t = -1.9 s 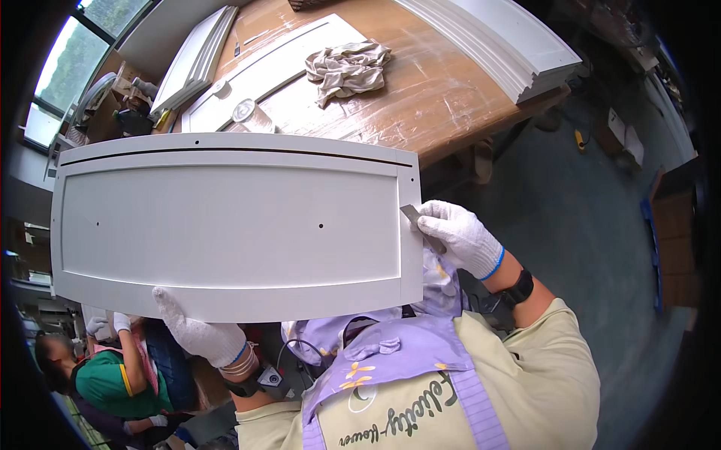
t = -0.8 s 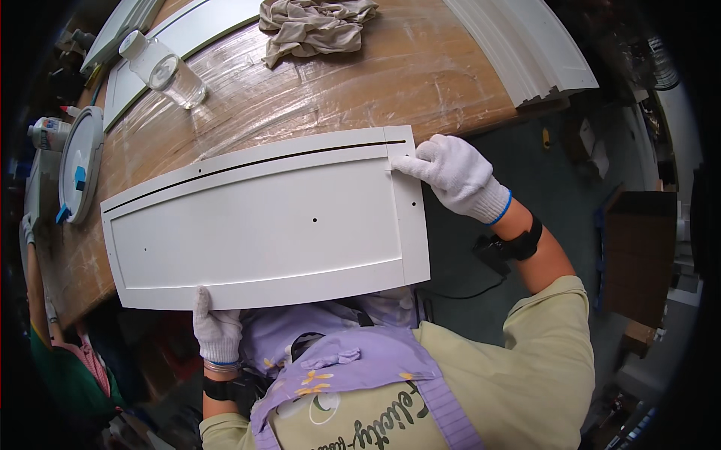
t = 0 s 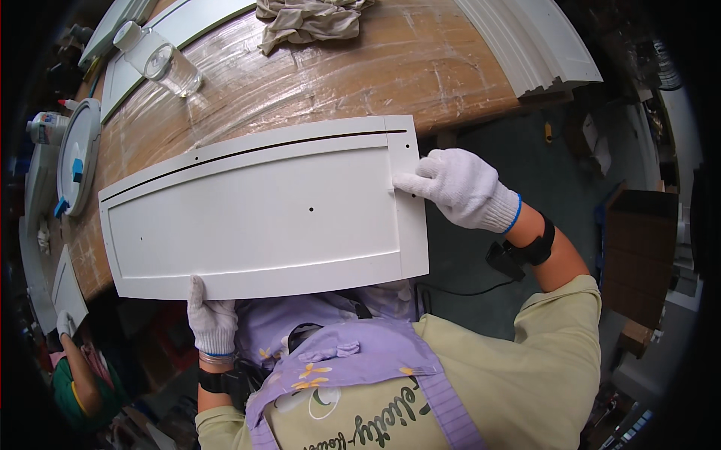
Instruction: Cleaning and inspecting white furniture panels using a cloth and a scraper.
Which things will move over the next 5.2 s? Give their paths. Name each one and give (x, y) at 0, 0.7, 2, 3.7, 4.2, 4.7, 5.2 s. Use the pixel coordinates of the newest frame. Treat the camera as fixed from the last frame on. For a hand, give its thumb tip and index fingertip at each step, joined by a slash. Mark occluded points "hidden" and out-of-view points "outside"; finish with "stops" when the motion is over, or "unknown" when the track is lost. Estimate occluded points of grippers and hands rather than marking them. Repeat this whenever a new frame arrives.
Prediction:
white framed furniture panel: (265, 213) (268, 217) (264, 174) (282, 172) stops
flat metal scraper blade: (398, 189) (401, 200) (404, 156) (420, 196) (423, 197) (404, 198) (466, 172)
left hand: (192, 279)/(200, 265) (192, 278)/(200, 265) (184, 242)/(192, 233) (235, 238)/(255, 217) (237, 235)/(257, 213) (237, 234)/(255, 212) (217, 239)/(239, 216)
right hand: (424, 188)/(400, 179) (430, 197)/(402, 191) (437, 162)/(406, 148) (409, 238)/(405, 196) (428, 225)/(436, 186) (417, 223)/(415, 192) (465, 189)/(469, 186)

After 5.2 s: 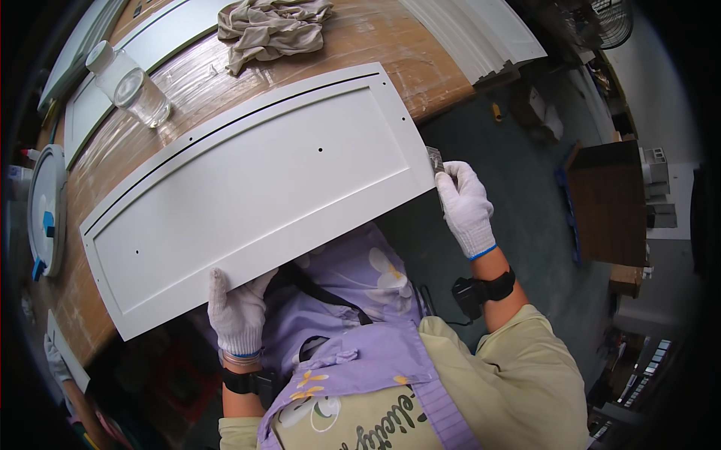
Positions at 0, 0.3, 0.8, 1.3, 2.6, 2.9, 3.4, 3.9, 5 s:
white framed furniture panel: (259, 187) (248, 199) (136, 164) hidden (178, 162) (175, 160) (171, 161) (163, 151) (190, 248)
flat metal scraper blade: (435, 160) (427, 166) (343, 185) (334, 206) (320, 230) (324, 192) (315, 227) (324, 221) (413, 171)
left hand: (211, 270)/(225, 243) (214, 296)/(224, 268) unknown
right hand: (437, 175)/(440, 173) (432, 179)/(434, 174) (354, 204)/(352, 196) (355, 234)/(346, 220) (350, 235)/(330, 225) (355, 214)/(344, 200) (354, 233)/(341, 217) (349, 227)/(334, 216) (419, 183)/(413, 185)

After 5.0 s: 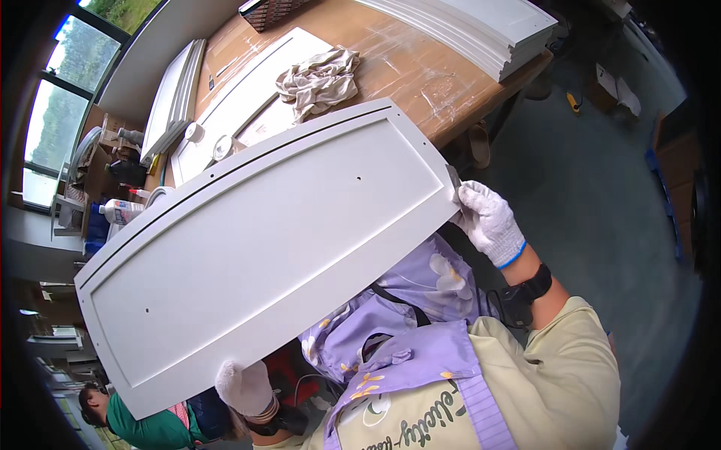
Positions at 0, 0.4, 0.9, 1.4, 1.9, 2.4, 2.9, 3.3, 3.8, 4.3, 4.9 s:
white framed furniture panel: (268, 241) (352, 189) (366, 169) (373, 170) (366, 169) (358, 181) (338, 194) (319, 202) (323, 201) (328, 205) (327, 211)
flat metal scraper blade: (454, 178) (491, 111) (429, 137) (433, 143) (507, 87) (338, 235) (318, 231) (296, 252) (291, 312) (252, 256) (220, 196)
left hand: (232, 363)/(229, 348) (330, 276)/(346, 256) (336, 254)/(359, 241) (267, 309)/(283, 291) (262, 296)/(282, 276) (261, 292)/(287, 266) (271, 284)/(295, 262) (272, 278)/(292, 258) (280, 277)/(293, 260) (279, 290)/(297, 271) (287, 282)/(308, 263)
right hand: (463, 188)/(457, 191) (497, 114)/(495, 113) (442, 161)/(431, 145) (455, 154)/(447, 138) (510, 96)/(512, 91) (377, 228)/(356, 208) (346, 248)/(326, 225) (322, 269)/(298, 255) (318, 308)/(291, 301) (267, 246)/(255, 246) (288, 97)/(293, 94)

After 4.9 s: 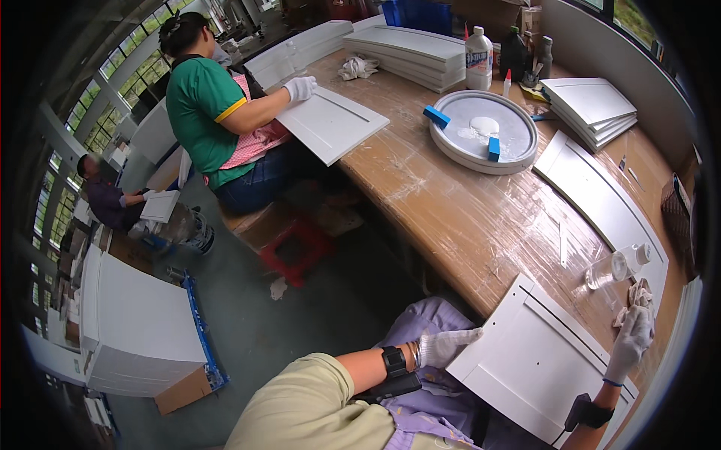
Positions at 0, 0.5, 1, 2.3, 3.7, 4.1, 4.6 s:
beige cloth: (636, 304) (631, 313) (631, 356) (593, 395) (514, 352) (543, 433) (440, 400)
left hand: (476, 329)/(492, 343) (475, 323)/(487, 339) (458, 310)/(475, 320) (458, 305)/(476, 313) (466, 316)/(482, 323) (475, 336)/(489, 329) (473, 310)/(495, 328)
right hand: (634, 309)/(635, 310) (645, 313)/(646, 310) (652, 385)/(654, 376) (588, 392)/(605, 382) (503, 367)/(535, 346) (567, 422)/(576, 399) (447, 409)/(431, 388)

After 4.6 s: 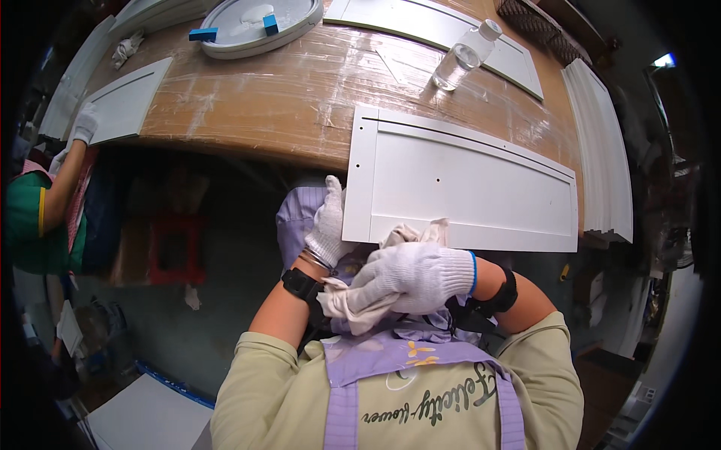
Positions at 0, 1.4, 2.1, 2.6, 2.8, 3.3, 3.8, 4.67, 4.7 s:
white framed furniture panel: (467, 186) (472, 177) (472, 177) (472, 177) (472, 177) (472, 177) (472, 177) (481, 171) (476, 168)
beige cloth: (377, 281) (522, 180) (521, 181) (518, 179) (519, 177) (517, 178) (517, 179) (427, 150) (419, 167)
clear plastic bottle with white cap: (464, 57) (464, 57) (419, 55) (320, 193) (321, 169) (326, 135) (341, 61) (348, 35) (348, 35)
left hand: (335, 177)/(373, 180) (378, 126)/(352, 102) (432, 83)/(406, 31) (300, 205)/(315, 158) (304, 183)/(315, 137) (310, 144)/(322, 103) (349, 90)/(326, 38) (368, 202)/(375, 212) (368, 202)/(375, 212)
right hand: (390, 285)/(356, 278) (491, 166)/(507, 137) (491, 163)/(505, 137) (492, 161)/(504, 137) (493, 160)/(505, 135) (493, 161)/(505, 136) (493, 165)/(504, 136) (387, 141)/(391, 138) (385, 160)/(389, 154)

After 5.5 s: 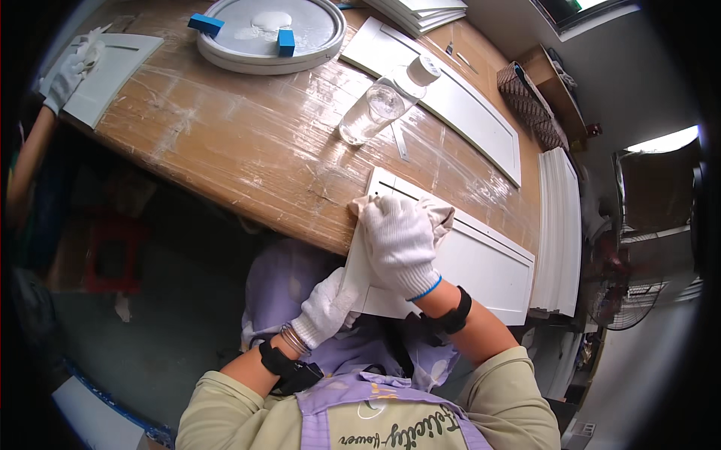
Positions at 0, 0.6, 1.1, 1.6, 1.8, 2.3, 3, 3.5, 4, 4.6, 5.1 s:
white framed furniture panel: (448, 253) (452, 262) (453, 272) stops
beige cloth: (411, 218) (413, 229) (522, 273) (499, 268) (498, 265) (500, 264) (502, 263) (501, 263) (465, 254) (500, 265) (534, 283)
left hand: (359, 283)/(362, 284) (355, 292)/(358, 295) (350, 286)/(353, 284) (344, 283)/(347, 282) (340, 282)/(344, 282) (339, 280)/(345, 280) (342, 281)/(347, 279) (341, 279)/(347, 280) (339, 279)/(344, 279) (330, 272)/(336, 267) (333, 257)/(338, 246)
right hand: (372, 217)/(379, 215) (365, 224)/(372, 217) (513, 249)/(518, 250) (487, 246)/(486, 240) (483, 244)/(485, 240) (480, 240)/(481, 241) (488, 232)/(492, 238) (487, 235)/(491, 237) (439, 237)/(447, 227) (481, 250)/(498, 238) (527, 258)/(535, 257)

